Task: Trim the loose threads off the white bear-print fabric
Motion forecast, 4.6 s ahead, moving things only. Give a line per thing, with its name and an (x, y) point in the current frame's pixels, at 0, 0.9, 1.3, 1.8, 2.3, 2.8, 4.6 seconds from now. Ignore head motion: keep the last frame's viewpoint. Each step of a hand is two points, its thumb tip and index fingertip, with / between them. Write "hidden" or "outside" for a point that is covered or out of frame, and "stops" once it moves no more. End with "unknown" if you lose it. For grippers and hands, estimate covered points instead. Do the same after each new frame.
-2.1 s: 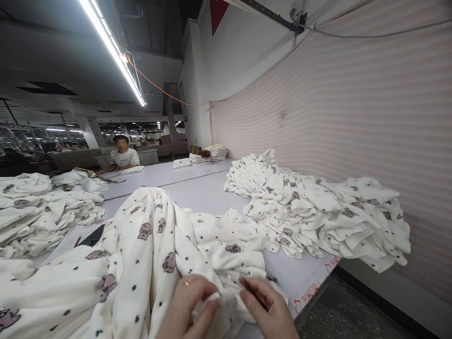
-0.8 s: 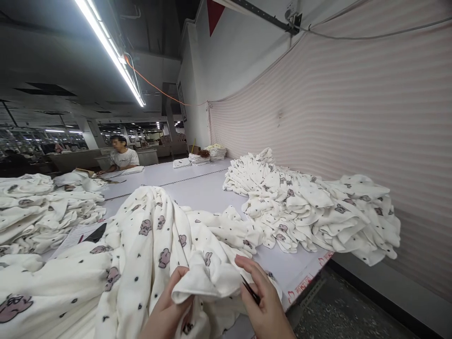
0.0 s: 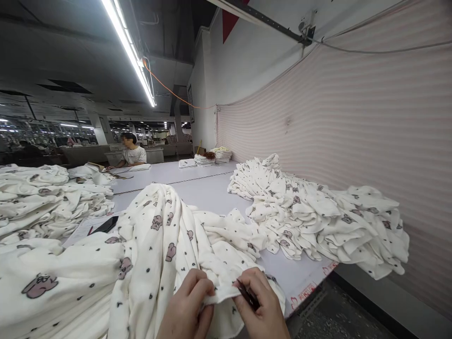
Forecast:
black thread snips: (248, 296) (242, 299) (244, 300) (252, 315) (268, 281) (261, 281) (229, 318)
white bear-print fabric: (218, 284) (210, 280) (210, 293) (217, 290) (182, 284) (219, 284) (211, 289)
left hand: (210, 299)/(214, 298) (217, 285)/(218, 293) (218, 295)/(222, 292) (199, 310)/(207, 318) (171, 269)/(176, 264) (221, 293)/(225, 288) (204, 311)/(210, 304)
right hand: (239, 287)/(237, 291) (226, 291)/(225, 290) (226, 296)/(222, 288) (231, 320)/(230, 292) (266, 280)/(261, 278) (246, 272)/(244, 276) (229, 319)/(223, 307)

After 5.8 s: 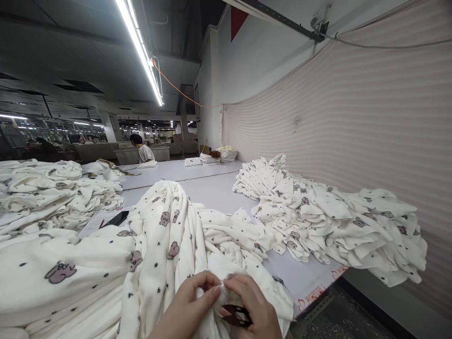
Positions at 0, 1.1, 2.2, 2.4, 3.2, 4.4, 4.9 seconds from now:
black thread snips: (237, 315) (270, 301) (252, 266) (252, 269) (247, 280) (227, 293) (224, 293)
white bear-print fabric: (215, 278) (212, 287) (228, 258) (226, 262) (219, 264) (210, 267) (209, 267)
left hand: (220, 286)/(221, 293) (200, 267)/(198, 261) (224, 270)/(228, 270) (225, 279)/(227, 263) (210, 276)/(221, 278) (212, 272)/(214, 283) (217, 281)/(216, 284)
right hand: (230, 303)/(226, 288) (253, 291)/(250, 285) (242, 260)/(237, 263) (239, 264)/(237, 273) (237, 281)/(231, 271) (223, 293)/(213, 280) (217, 286)/(217, 285)

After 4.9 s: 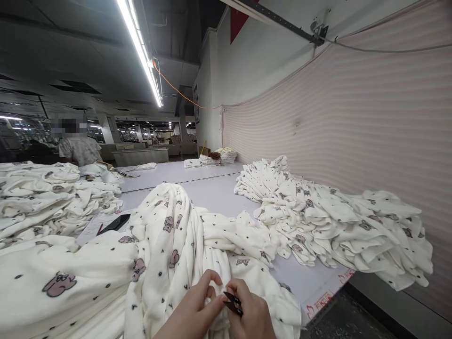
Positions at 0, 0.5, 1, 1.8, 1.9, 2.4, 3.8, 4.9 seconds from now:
black thread snips: (234, 303) (241, 301) (244, 302) (305, 311) (298, 314) outside (272, 333) (261, 314)
white bear-print fabric: (218, 275) (222, 275) (225, 278) (266, 306) (266, 316) (251, 307) (241, 303) (229, 303)
left hand: (227, 290)/(226, 294) (228, 289)/(226, 299) (235, 290)/(235, 303) (257, 334)/(254, 320) outside/(261, 313) (233, 321)/(241, 315) (228, 322)/(242, 319) (241, 298)/(240, 307)
right hand: (226, 295)/(226, 294) (230, 301)/(224, 289) (230, 303)/(224, 290) (290, 297)/(294, 321) (284, 296)/(286, 324) (275, 327)/(270, 303) (258, 337)/(250, 323) (246, 313)/(242, 302)

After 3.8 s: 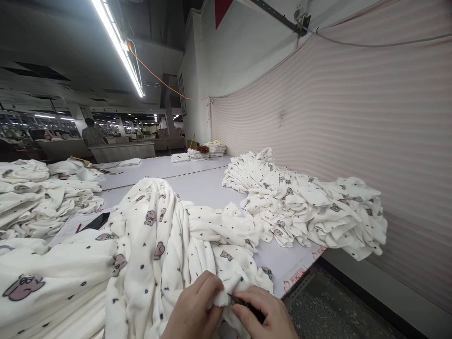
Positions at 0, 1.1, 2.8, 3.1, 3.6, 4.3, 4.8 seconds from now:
black thread snips: (247, 307) (238, 292) (271, 286) (281, 284) (271, 289) (253, 299) (248, 286)
white bear-print fabric: (220, 284) (209, 286) (242, 291) (241, 289) (237, 293) (226, 290) (224, 284)
left hand: (208, 302)/(221, 298) (219, 280)/(219, 288) (241, 328)/(235, 287) (226, 311)/(231, 308) (219, 308)/(227, 311) (237, 299)/(236, 295) (237, 287)/(236, 293)
right hand: (235, 312)/(229, 301) (225, 293)/(222, 283) (260, 282)/(262, 298) (269, 282)/(266, 278) unknown

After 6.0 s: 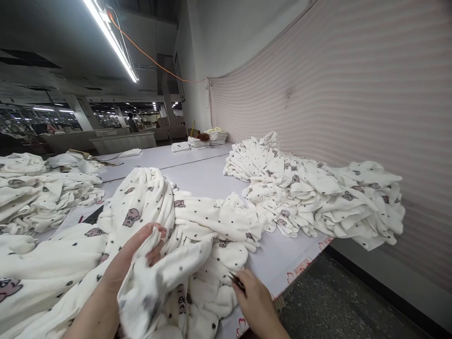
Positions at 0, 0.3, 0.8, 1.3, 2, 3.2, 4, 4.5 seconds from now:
black thread snips: (237, 281) (249, 274) (242, 251) (241, 274) (244, 292) (237, 277) (233, 288) (244, 260)
white bear-print fabric: (162, 273) (173, 286) (221, 265) (214, 271) (213, 282) (211, 279) (207, 277) (191, 267)
left hand: (156, 228)/(161, 229) (166, 280)/(174, 279) (223, 279)/(225, 246) (210, 273)/(207, 281) (199, 300)/(213, 300) (213, 277)/(203, 283) (218, 272)/(216, 277) (199, 233)/(197, 237)
right hand: (236, 289)/(231, 286) (242, 273)/(239, 277) (231, 244)/(226, 256) (228, 272)/(227, 269) (233, 295)/(229, 286) (226, 276)/(224, 277) (222, 283)/(219, 281) (238, 260)/(235, 262)

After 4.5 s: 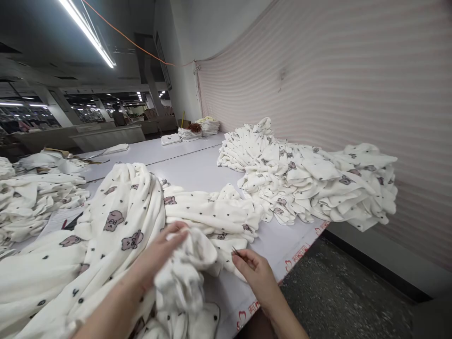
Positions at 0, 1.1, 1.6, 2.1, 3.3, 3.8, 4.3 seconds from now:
black thread snips: (242, 256) (224, 274) (254, 271) (245, 292) (257, 285) (258, 295) (259, 307)
white bear-print fabric: (184, 271) (204, 289) (183, 291) (222, 269) (222, 281) (224, 290) (226, 300)
left hand: (191, 234)/(189, 237) (199, 338)/(201, 299) (189, 270)/(193, 271) (226, 292)/(228, 269) (217, 316)/(221, 310) unknown
right hand: (235, 257)/(233, 258) (216, 269)/(220, 289) (249, 266)/(249, 264) (238, 284)/(235, 287) (245, 280)/(241, 284) unknown

